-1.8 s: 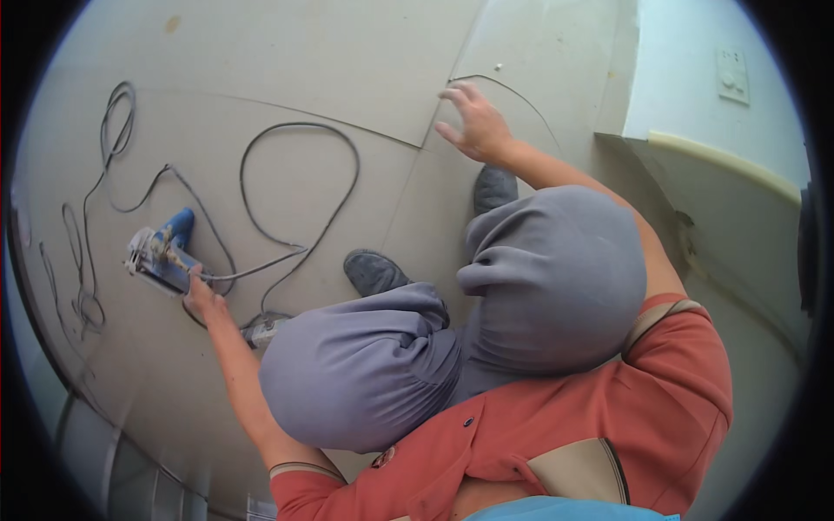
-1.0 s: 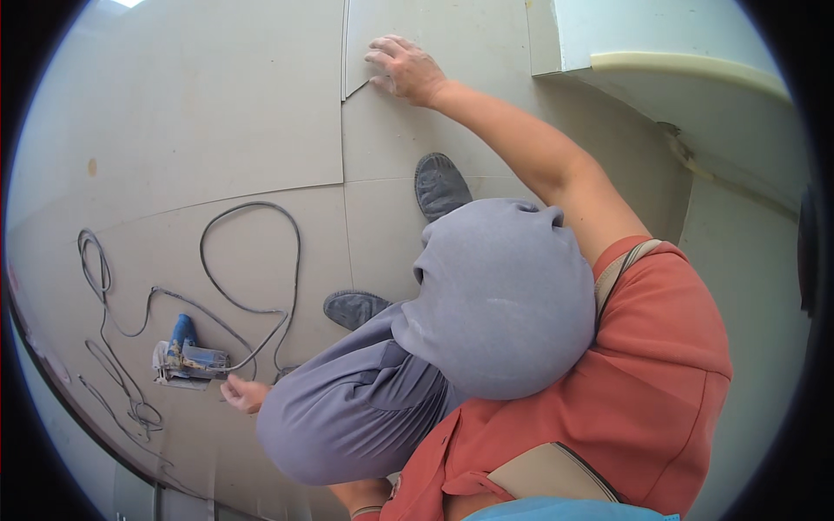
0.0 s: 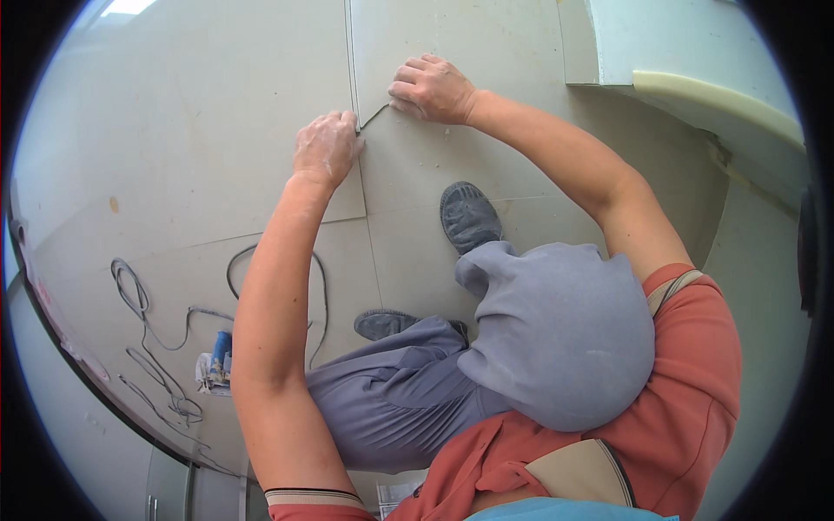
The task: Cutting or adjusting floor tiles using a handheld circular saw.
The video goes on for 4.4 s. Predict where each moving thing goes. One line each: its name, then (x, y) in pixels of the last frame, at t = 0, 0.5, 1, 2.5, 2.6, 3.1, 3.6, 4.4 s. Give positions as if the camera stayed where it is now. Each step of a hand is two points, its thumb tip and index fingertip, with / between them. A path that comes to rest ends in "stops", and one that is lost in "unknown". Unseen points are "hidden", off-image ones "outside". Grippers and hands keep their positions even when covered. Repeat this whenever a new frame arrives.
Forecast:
thin white tile strip: (352, 59) (352, 59) (352, 59) (351, 38) (350, 43) (459, 74) (511, 101) (515, 81)
left hand: (357, 137)/(345, 130) (354, 132)/(348, 130) (363, 136)/(358, 131) (364, 125)/(351, 137) (366, 131)/(351, 141) (377, 137)/(360, 106) (371, 122)/(352, 90) (370, 128)/(360, 91)
right hand: (396, 103)/(400, 95) (388, 109)/(392, 99) (371, 112)/(378, 107) (354, 107)/(365, 109) (354, 112)/(367, 116) (454, 114)/(466, 124) (490, 142)/(505, 151) (349, 88)/(347, 33)

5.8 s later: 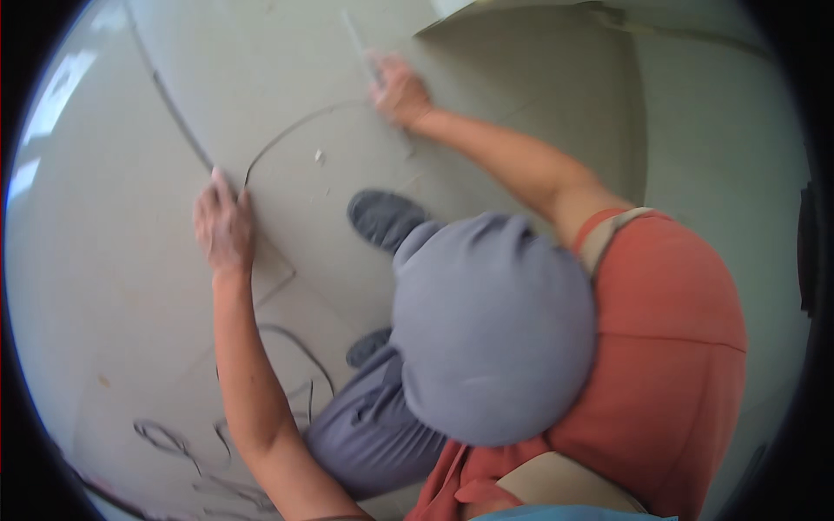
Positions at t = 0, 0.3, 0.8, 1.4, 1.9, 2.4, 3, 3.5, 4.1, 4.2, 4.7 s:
thin white tile strip: (374, 76) (418, 118) (403, 130) stops
left hand: (243, 194)/(216, 171) (240, 203)/(202, 177) (267, 233)/(217, 194) (287, 268)/(237, 217) (284, 273)/(274, 237) (282, 273)/(272, 246) (292, 269)/(280, 261) (289, 267)/(279, 255) (291, 275)/(289, 266) (290, 274)/(290, 264) (290, 273)/(285, 255)
right hand: (373, 86)/(369, 55) (420, 119)/(413, 88) (284, 177)/(256, 162) (304, 221)/(279, 215) (300, 225)/(273, 221) (293, 225)/(267, 219) (291, 229)/(264, 219) (296, 218)/(274, 210) (245, 208)/(227, 196) (231, 177)/(219, 167) (231, 178)/(222, 169)

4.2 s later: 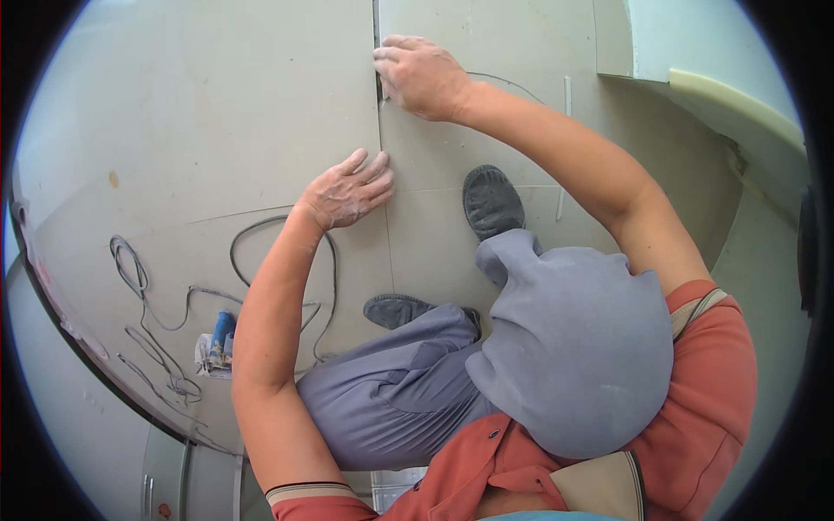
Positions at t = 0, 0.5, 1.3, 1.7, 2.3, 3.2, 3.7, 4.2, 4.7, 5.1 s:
blue and silver handheld circular saw: (216, 349) (216, 349) (216, 349) (216, 349) (216, 349) (209, 378) (511, 172) (487, 189) (463, 164) (459, 162)
gray power cord: (335, 280) (335, 280) (335, 280) (335, 280) (335, 280) (299, 317) (407, 324) (441, 333) stops
left hand: (374, 194)/(378, 186) (374, 194)/(380, 175) (373, 194)/(370, 185) (318, 302)/(307, 294) (284, 369)/(286, 362) (284, 346)/(276, 327) (339, 361)/(337, 358) (382, 336)/(374, 319) (488, 266)/(470, 227) (471, 231)/(490, 206)
right hand: (390, 73)/(382, 58) (385, 75)/(380, 62) (406, 151)/(395, 133) (384, 172)/(373, 156) (236, 323)/(253, 303) (193, 369)/(194, 361) (533, 251)/(524, 245) (516, 227)/(512, 214) (487, 196)/(488, 191) (483, 194)/(487, 199)

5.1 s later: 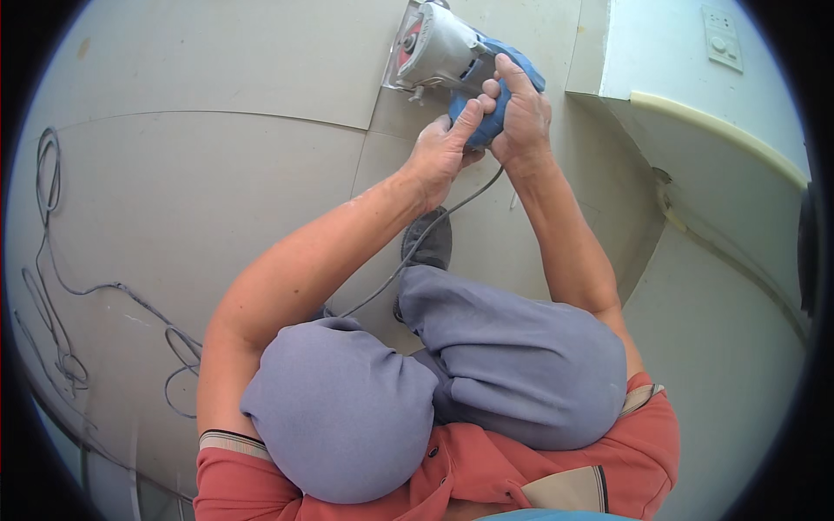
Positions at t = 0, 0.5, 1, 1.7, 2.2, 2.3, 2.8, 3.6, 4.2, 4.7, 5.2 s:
blue and silver handheld circular saw: (456, 63) (460, 66) (457, 61) (453, 54) (452, 62) (452, 62) (455, 67) (445, 76) stops
left hand: (476, 105)/(483, 113) (475, 102)/(493, 110) (469, 96)/(485, 104) (459, 89)/(482, 100) (463, 103)/(483, 111) unknown
right hand: (503, 58)/(500, 72) (505, 63)/(501, 76) (499, 59)/(495, 72) (491, 53)/(488, 69) (492, 61)/(490, 75) (491, 61)/(489, 73) (496, 66)/(491, 79) (488, 76)/(485, 90) (493, 77)/(490, 93) stops

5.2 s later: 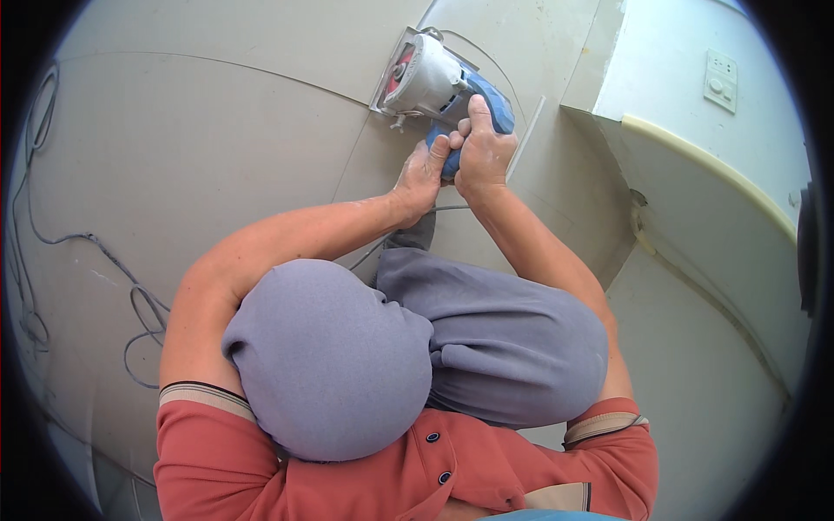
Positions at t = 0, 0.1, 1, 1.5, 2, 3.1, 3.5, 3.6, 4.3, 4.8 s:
blue and silver handheld circular saw: (434, 87) (434, 87) (439, 84) (437, 85) (437, 82) (432, 81) (493, 89) (500, 88) (226, 33) (82, 132)
left hand: (440, 135)/(454, 143) (439, 135)/(454, 143) (444, 134)/(451, 147) (445, 134)/(449, 148) (444, 133)/(450, 149) (444, 129)/(445, 145) (504, 127)/(497, 139) (517, 117)/(514, 132) (230, 76)/(248, 74) (86, 178)/(89, 189)
right hand: (474, 98)/(470, 113) (475, 99)/(469, 113) (477, 99)/(473, 110) (478, 99)/(474, 112) (479, 98)/(472, 110) (478, 94)/(473, 103) (559, 108)/(539, 114) (571, 106)/(550, 111) (358, 74)/(331, 74) (398, 91)/(382, 91)

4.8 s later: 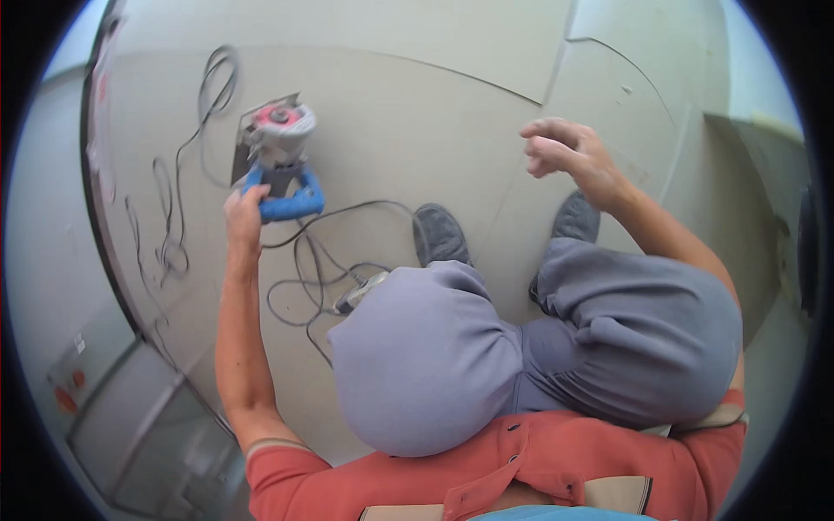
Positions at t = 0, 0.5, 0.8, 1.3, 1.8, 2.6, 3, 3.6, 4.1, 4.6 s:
blue and silver handheld circular saw: (278, 156) (285, 165) (281, 164) (286, 164) (295, 97) stops
left hand: (263, 184)/(264, 192) (262, 198)/(257, 206) (264, 206)/(257, 215) (279, 221)/(267, 224) (327, 221)/(309, 220) (487, 102)/(503, 104) (493, 110)/(499, 113) (487, 109)/(506, 109) (492, 109)/(507, 107) (490, 112)/(498, 108)
right hand: (535, 140)/(523, 137) (525, 134)/(531, 131) (556, 88)/(566, 71) (559, 32)/(567, 18) (554, 24)/(561, 9) (534, 51)/(534, 36) (499, 50)/(499, 63) (514, 33)/(512, 68) (501, 32)/(508, 48) (535, 52)/(526, 64)

